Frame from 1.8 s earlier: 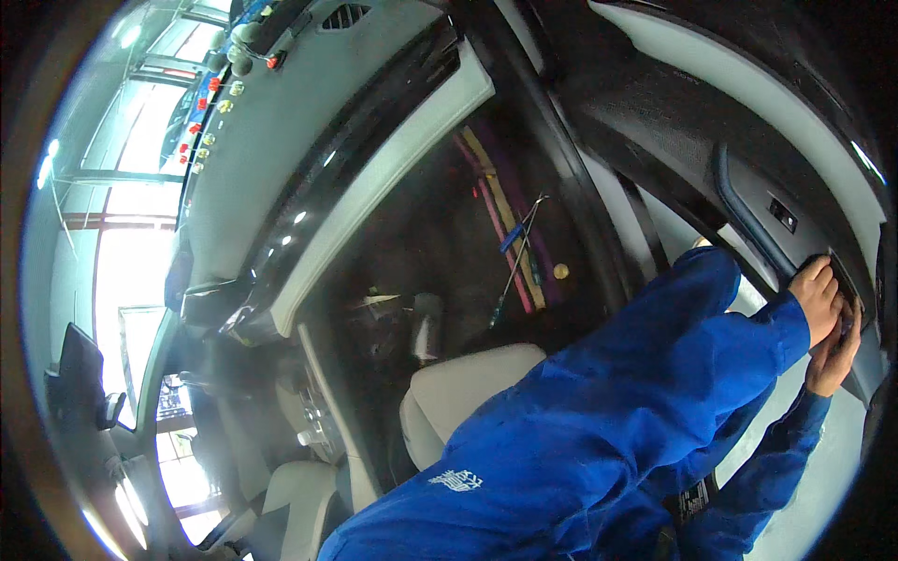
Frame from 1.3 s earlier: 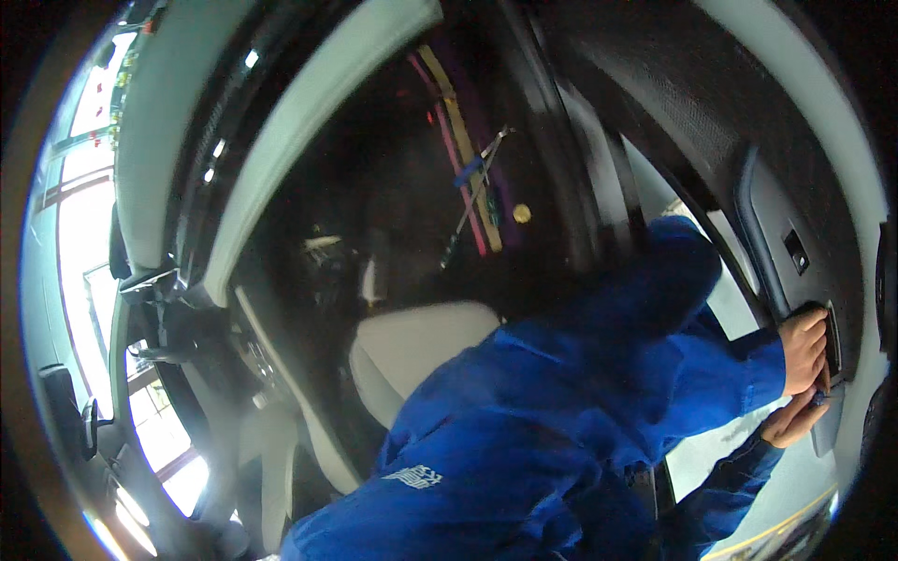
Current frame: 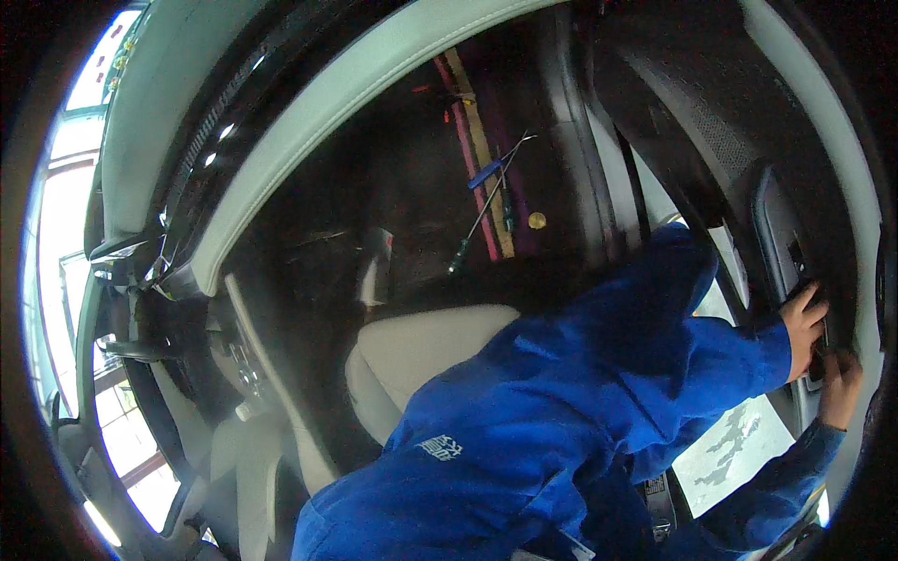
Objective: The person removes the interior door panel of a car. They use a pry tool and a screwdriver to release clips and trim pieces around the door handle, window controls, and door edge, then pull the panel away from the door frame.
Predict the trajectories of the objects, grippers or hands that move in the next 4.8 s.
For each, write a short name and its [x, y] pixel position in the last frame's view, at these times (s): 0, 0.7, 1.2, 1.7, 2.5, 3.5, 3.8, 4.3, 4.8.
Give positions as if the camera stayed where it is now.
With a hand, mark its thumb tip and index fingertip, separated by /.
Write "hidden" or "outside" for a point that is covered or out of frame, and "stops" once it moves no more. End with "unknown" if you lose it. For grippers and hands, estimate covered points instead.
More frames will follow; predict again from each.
small blue-handled screwdriver: [828, 355] [829, 358] [834, 366] [834, 374] [835, 373] [825, 382] [823, 384] [822, 383] [801, 387]
left hand: [802, 362]/[806, 346] [801, 366]/[799, 352] [804, 360]/[802, 346] [805, 362]/[805, 348] [802, 373]/[802, 358] [804, 369]/[803, 349] [800, 366]/[799, 346] [798, 365]/[796, 348] [723, 398]/[741, 395]
right hand: [831, 353]/[834, 348] [829, 361]/[831, 356] [832, 346]/[830, 340] [830, 353]/[835, 349] [830, 355]/[829, 348] [821, 361]/[824, 366] [820, 362]/[822, 365] [818, 360]/[822, 360] [797, 365]/[800, 368]

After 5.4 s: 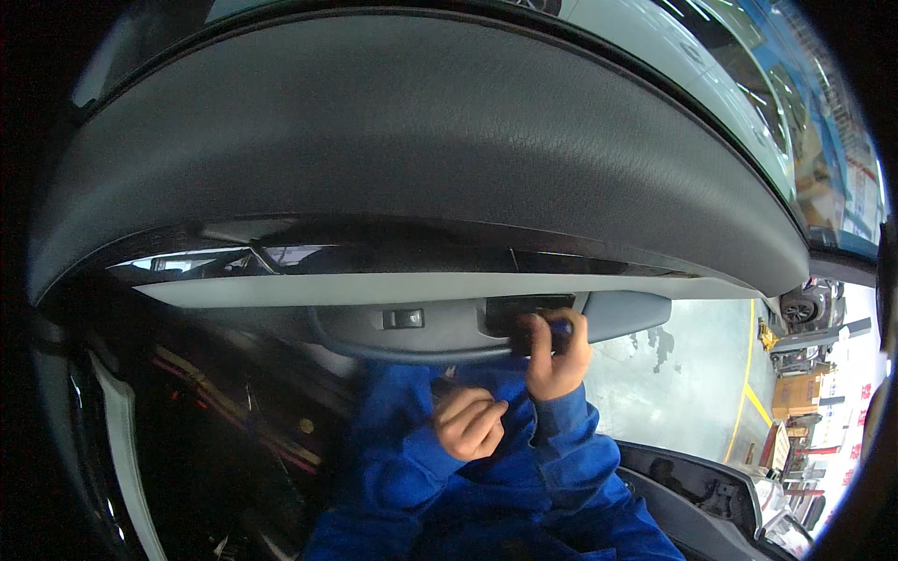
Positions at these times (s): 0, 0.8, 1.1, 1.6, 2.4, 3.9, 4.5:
small blue-handled screwdriver: [558, 330] [587, 324] [562, 314] [559, 315] [577, 325] [583, 332] [589, 310]
left hand: [493, 411]/[501, 402] [490, 397]/[499, 388] [492, 395]/[500, 387] [486, 396]/[494, 386] [485, 398]/[494, 387] [478, 394]/[487, 385] [515, 407]/[530, 392]
right hand: [535, 319]/[550, 314] [571, 322]/[587, 305] [556, 323]/[564, 304] [552, 318]/[561, 310] [566, 324]/[576, 320] [564, 320]/[580, 316] [567, 304]/[584, 300]

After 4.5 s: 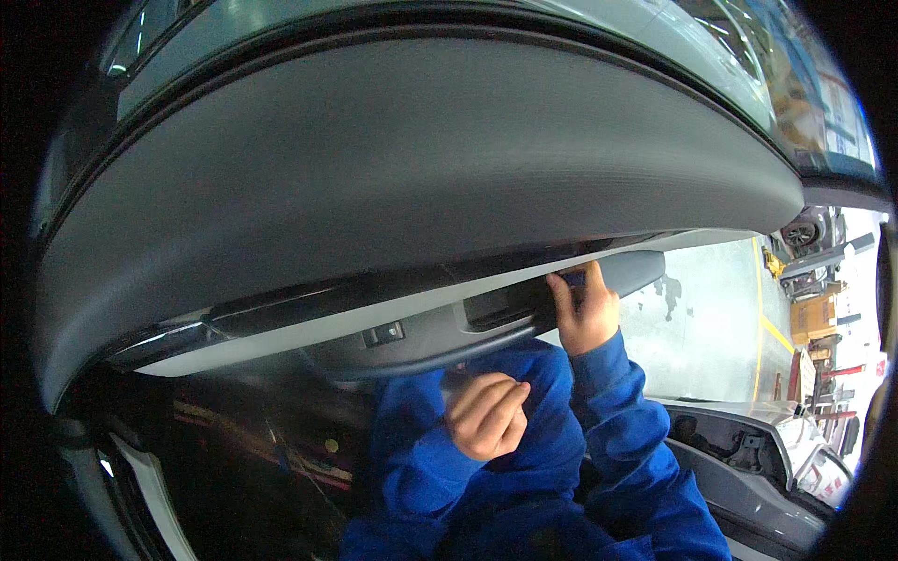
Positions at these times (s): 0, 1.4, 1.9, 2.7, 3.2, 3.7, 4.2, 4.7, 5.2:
small blue-handled screwdriver: [575, 282] [537, 296] [547, 298] hidden hidden hidden [554, 402] [553, 480] [556, 466]
small black rubber liner: hidden hidden hidden hidden hidden [538, 301] [511, 402] [528, 462] [523, 477]
left hand: [515, 396]/[526, 380] [518, 336]/[512, 321] [524, 338]/[512, 322] [530, 342]/[515, 316] [531, 342]/[517, 309] [535, 332]/[517, 309] [508, 400]/[484, 371] [535, 435]/[531, 445] [506, 435]/[524, 454]
right hand: [551, 280]/[568, 272] [541, 304]/[542, 294] [548, 294]/[553, 290] [550, 303]/[551, 294] [555, 300]/[552, 290] [563, 294]/[558, 288] [527, 442]/[535, 402] [512, 483]/[532, 481] [519, 482]/[520, 483]

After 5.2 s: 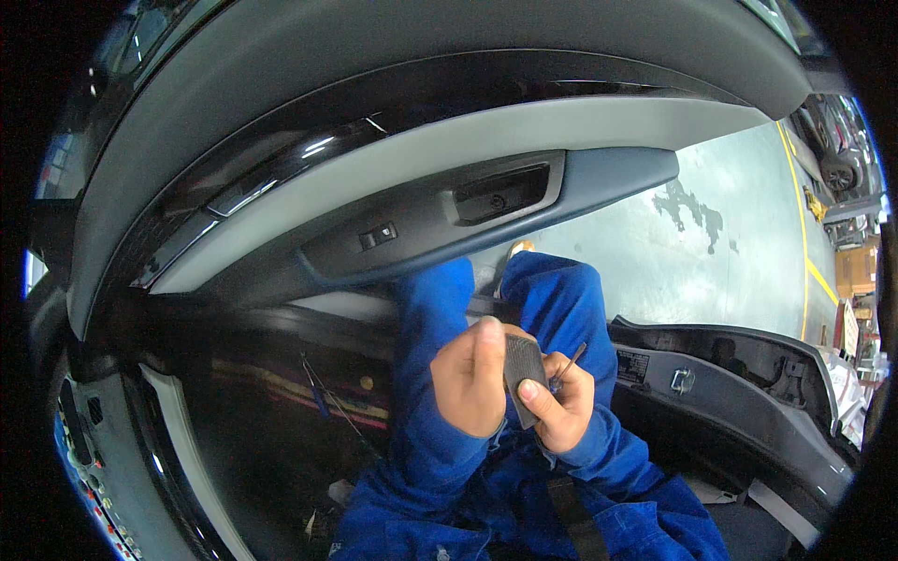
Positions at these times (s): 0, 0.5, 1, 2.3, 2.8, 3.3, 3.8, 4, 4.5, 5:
small blue-handled screwdriver: [564, 370] [557, 370] hidden [427, 425] [422, 421] [423, 432] [419, 456] [408, 443] [369, 411] [533, 340]
small black rubber liner: [523, 379] [518, 376] [489, 370] hidden hidden hidden hidden hidden hidden hidden
left hand: [494, 320]/[523, 350] [505, 346]/[514, 340] [479, 369]/[480, 361] outside outside outside [379, 509]/[380, 501] [417, 434]/[422, 422] [384, 408]/[391, 404] [352, 362]/[312, 338]
right hand: [522, 386]/[526, 390] [513, 386]/[517, 391] [494, 390]/[498, 386] [438, 437]/[412, 438] [440, 433]/[417, 434] [437, 443]/[415, 440] [433, 460]/[411, 449] [432, 454]/[411, 438] [438, 442]/[422, 412] [520, 342]/[517, 323]

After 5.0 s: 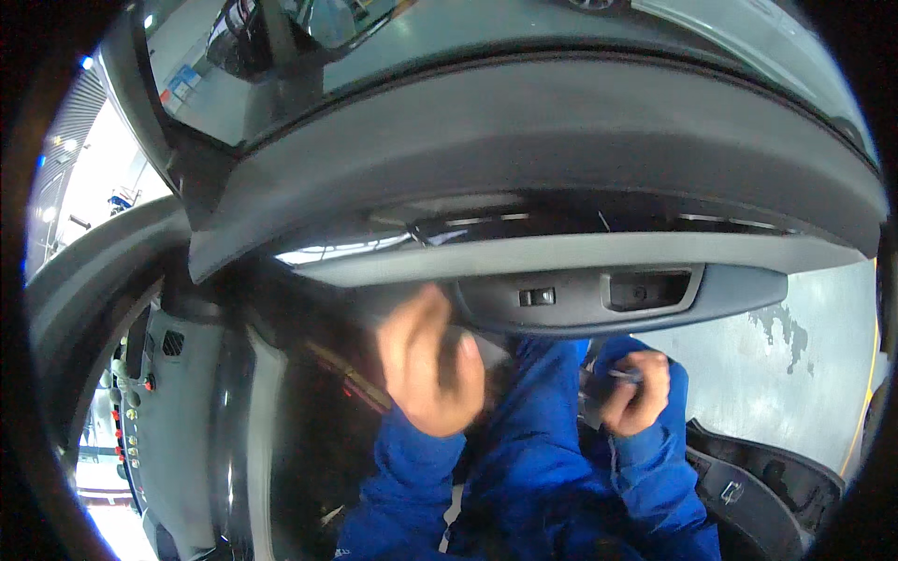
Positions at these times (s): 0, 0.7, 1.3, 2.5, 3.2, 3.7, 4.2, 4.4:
small blue-handled screwdriver: [626, 376] [666, 213] [674, 174] [463, 173] [448, 168] [454, 158] [442, 164] [438, 157]
chrome door handle lever: [512, 224] [539, 152] [554, 142] [534, 128] [540, 133] [542, 135] [531, 131] [530, 131]
car door with gray interior panel: [547, 252] [537, 159] [527, 147] [537, 154] stops
left hand: [472, 337]/[448, 302] [551, 217]/[533, 201] [593, 219]/[571, 202] [491, 196]/[469, 155] [490, 193]/[481, 163] [478, 190]/[482, 165] [489, 183]/[468, 152] [476, 188]/[472, 160]
right hand: [613, 377]/[617, 355] [655, 219]/[656, 206] [663, 187]/[670, 171] [471, 212]/[480, 154] [453, 205]/[464, 156] [462, 194]/[477, 164] [441, 204]/[471, 149] [433, 203]/[462, 149]

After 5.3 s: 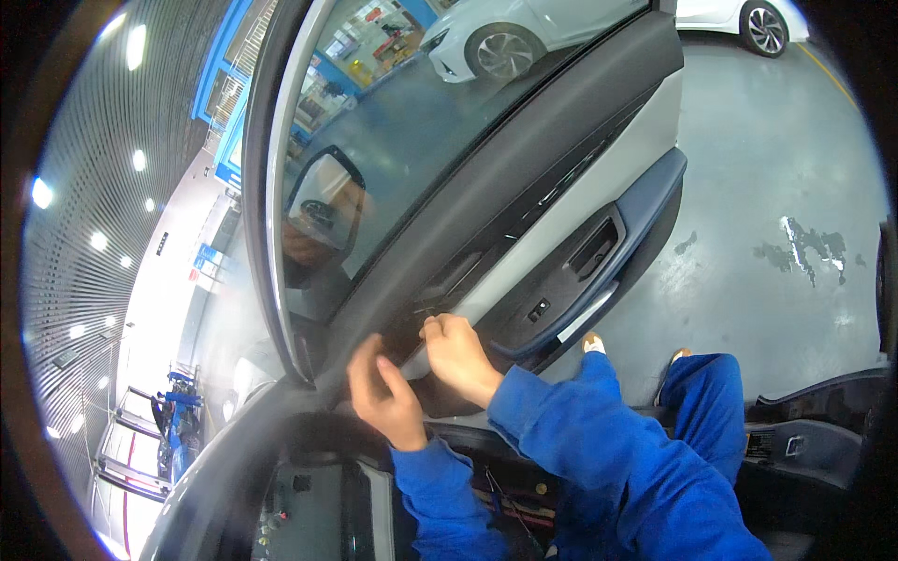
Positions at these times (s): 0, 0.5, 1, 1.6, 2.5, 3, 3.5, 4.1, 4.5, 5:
left hand: [385, 356]/[374, 337] [413, 318]/[378, 273] [413, 318]/[379, 272] [414, 318]/[379, 273] [414, 316]/[380, 273] stops
right hand: [427, 316]/[424, 334] [433, 322]/[431, 338] [437, 323]/[435, 338] [441, 324]/[438, 340] [442, 322]/[442, 339] [430, 315]/[434, 334] [432, 313]/[432, 328] [437, 317]/[436, 325] [437, 313]/[440, 327] [439, 314]/[443, 326]

